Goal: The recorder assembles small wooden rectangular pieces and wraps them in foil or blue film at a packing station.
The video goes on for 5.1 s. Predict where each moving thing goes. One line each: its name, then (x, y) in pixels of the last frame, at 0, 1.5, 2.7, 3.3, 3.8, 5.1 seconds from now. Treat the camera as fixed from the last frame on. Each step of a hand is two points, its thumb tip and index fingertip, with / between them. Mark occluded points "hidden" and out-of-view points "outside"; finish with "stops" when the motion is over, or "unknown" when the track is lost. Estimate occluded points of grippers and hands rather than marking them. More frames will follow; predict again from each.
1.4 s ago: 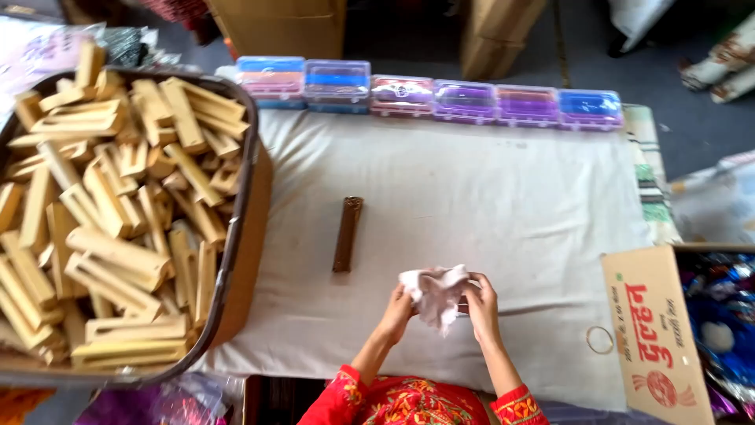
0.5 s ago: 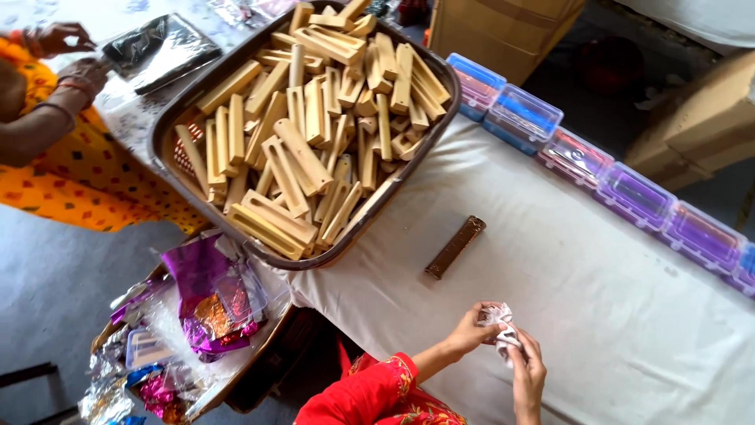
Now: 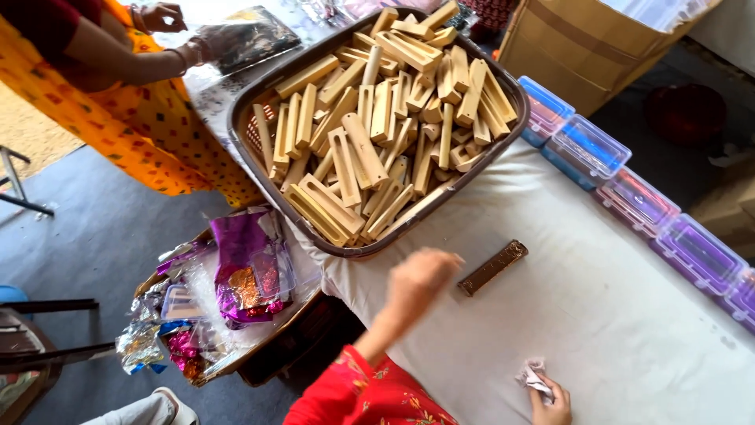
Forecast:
light wooden slotted block: hidden hidden (323, 185) (310, 167) (328, 196) (310, 203)
left hand: (454, 266)/(454, 264) (340, 202)/(336, 193) (331, 216)/(334, 200) (306, 149)/(323, 158) (329, 219)/(330, 195) (330, 224)/(346, 199)

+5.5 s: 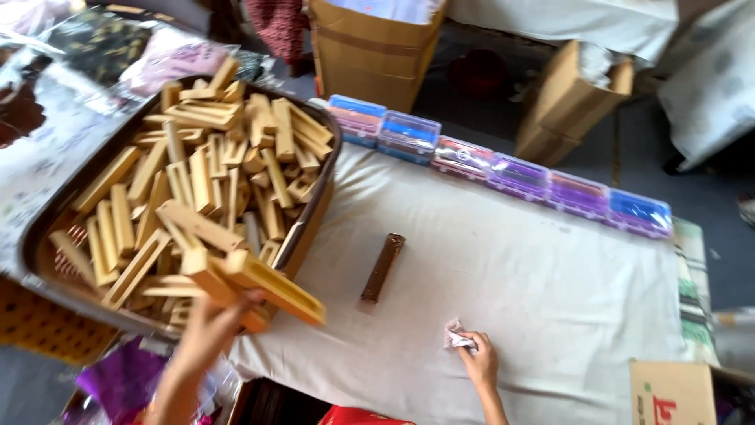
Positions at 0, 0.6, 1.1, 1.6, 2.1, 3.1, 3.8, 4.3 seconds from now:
white wiping cloth: (458, 336) (504, 371) (512, 373) (514, 369) (455, 342) (457, 334) (493, 331) (488, 336)
light wooden slotted block: (277, 287) (472, 357) (489, 370) (473, 346) (476, 346) (468, 336) (466, 340) (470, 343)
light wooden slotted block: (222, 287) (448, 319) (425, 296) stops
left hand: (257, 296)/(257, 280) (457, 327)/(453, 308) (492, 375)/(492, 344) (456, 357)/(460, 331) (447, 359)/(445, 341) (444, 349)/(441, 333) stops
right hand: (461, 344)/(465, 334) (501, 380)/(503, 371) (512, 375)/(514, 369) (514, 371)/(520, 360) (456, 357)/(456, 336) (466, 358)/(455, 332) (488, 341)/(485, 329) (483, 341)/(479, 334)

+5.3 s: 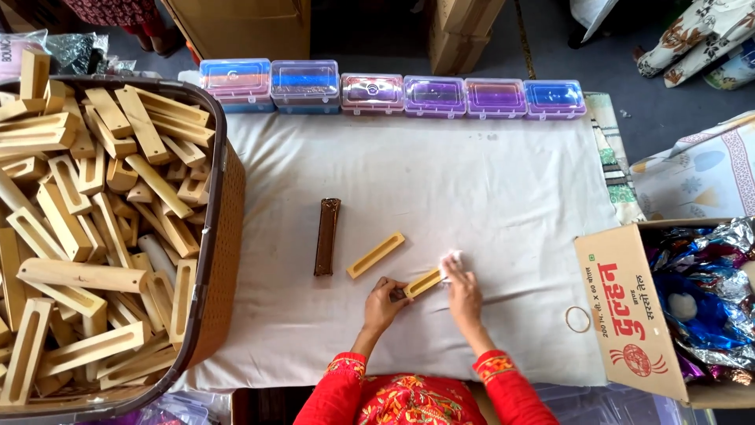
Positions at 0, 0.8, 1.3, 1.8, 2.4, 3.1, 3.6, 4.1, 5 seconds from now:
white wiping cloth: (451, 263) (455, 277) (435, 249) (432, 267) (427, 269) (446, 260) (449, 274) (425, 272) (441, 257)
left hand: (411, 302)/(405, 287) (398, 283)/(400, 282) (399, 283)/(406, 295) (401, 286)/(408, 294) (402, 285)/(408, 294) (401, 285)/(408, 293) (402, 298)/(395, 279) stops
right hand: (450, 285)/(441, 264) (467, 274)/(465, 263) (432, 265)/(426, 249) (434, 281)/(426, 263) (435, 286)/(427, 265) (448, 265)/(444, 251) (456, 281)/(455, 268) (428, 277)/(422, 265) (444, 271)/(433, 252)

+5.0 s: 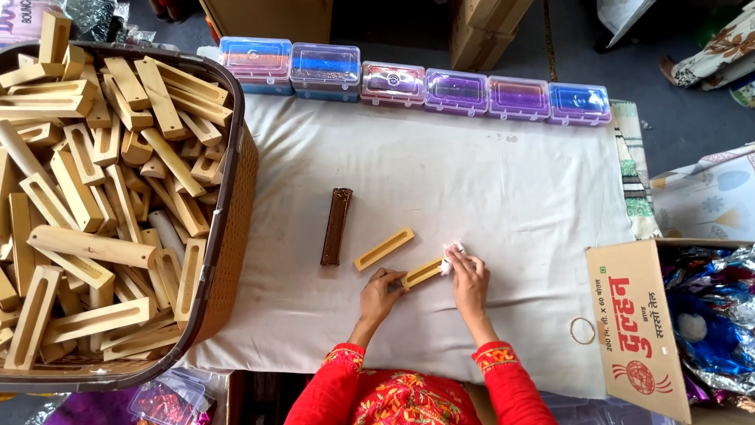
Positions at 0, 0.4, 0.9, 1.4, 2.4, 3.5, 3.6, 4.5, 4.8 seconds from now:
white wiping cloth: (452, 256) (436, 262) (428, 277) (428, 279) (417, 275) (418, 276) (422, 271) (472, 260) (423, 272)
light wooden slotted block: (428, 272) (433, 268) (433, 270) (435, 268) (432, 259) (435, 263) (435, 261) (437, 265) (438, 259)
left hand: (408, 291)/(404, 273) (408, 289)/(405, 271) (406, 290)/(406, 272) (408, 290)/(407, 272) (406, 278)/(414, 287) (410, 289)/(406, 283) stops
right hand: (454, 271)/(445, 250) (445, 282)/(430, 262) (429, 280)/(428, 271) (428, 285)/(424, 273) (424, 293)/(413, 277) (424, 293)/(412, 277) (428, 293)/(413, 276) (474, 271)/(471, 256) (426, 290)/(421, 279)

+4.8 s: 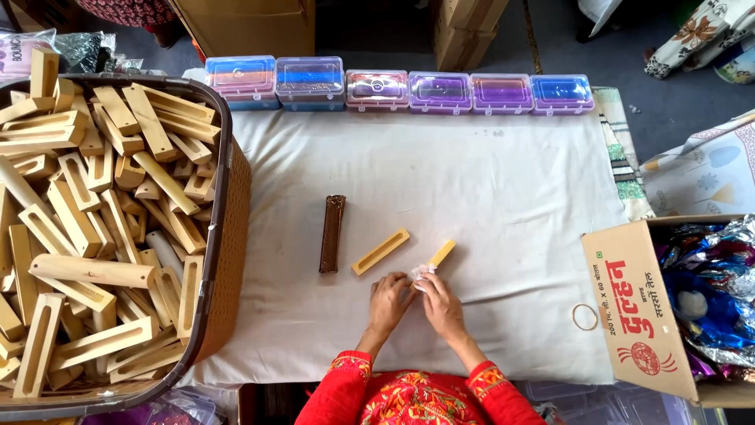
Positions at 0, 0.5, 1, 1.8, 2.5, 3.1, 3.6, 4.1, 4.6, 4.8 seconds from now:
white wiping cloth: (421, 275) (414, 280) (424, 277) (430, 271) (428, 271) (467, 275) (437, 266) (447, 277) (479, 273) (485, 271)
light wooden slotted block: (435, 261) (431, 275) (430, 276) (432, 274) (429, 273) (428, 274) (433, 272) (444, 281) (435, 274) (444, 281)
left hand: (413, 293)/(407, 282) (407, 293)/(399, 269) (408, 295)/(400, 270) (410, 295)/(401, 268) (408, 295)/(399, 268) (401, 287)/(397, 276) (405, 292)/(403, 282) (416, 298)/(413, 289) (409, 296)/(407, 287) (416, 299)/(410, 284)
right hand: (425, 293)/(419, 282) (416, 295)/(412, 282) (420, 294)/(414, 284) (428, 291)/(421, 280) (430, 284)/(426, 273) (470, 288)/(469, 277) (442, 283)/(431, 270) (452, 289)/(445, 274) (478, 290)/(475, 276) (479, 279)/(479, 266)

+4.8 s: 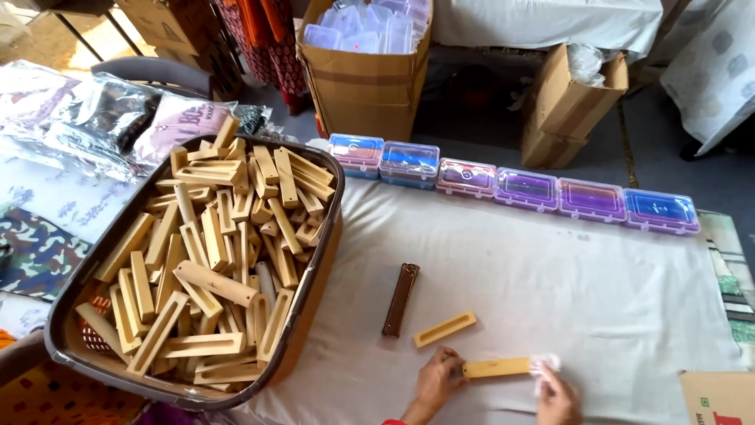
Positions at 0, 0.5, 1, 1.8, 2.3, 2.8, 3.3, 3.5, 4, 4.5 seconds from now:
white wiping cloth: (544, 368) (498, 359) (517, 346) (490, 352) (530, 359) (501, 337) (496, 347) (524, 340) (481, 354) (484, 356)
light wooden slotted block: (497, 368) (489, 364) (487, 355) stops
left hand: (465, 381)/(460, 363) (460, 377)/(455, 360) (462, 368)/(456, 351) (460, 371)/(453, 355) (456, 367)/(449, 350) (459, 372)/(457, 359) (460, 372)/(459, 359) (458, 368)/(457, 356) (459, 367)/(456, 347) (459, 368)/(458, 349)
right hand: (536, 377)/(537, 361) (496, 376)/(494, 356) (511, 364)/(505, 343) (492, 375)/(479, 353) (525, 377)/(524, 359) (506, 361)/(493, 339) (505, 371)/(490, 348) (528, 359)/(523, 334) (478, 363)/(479, 350) (484, 362)/(480, 351)

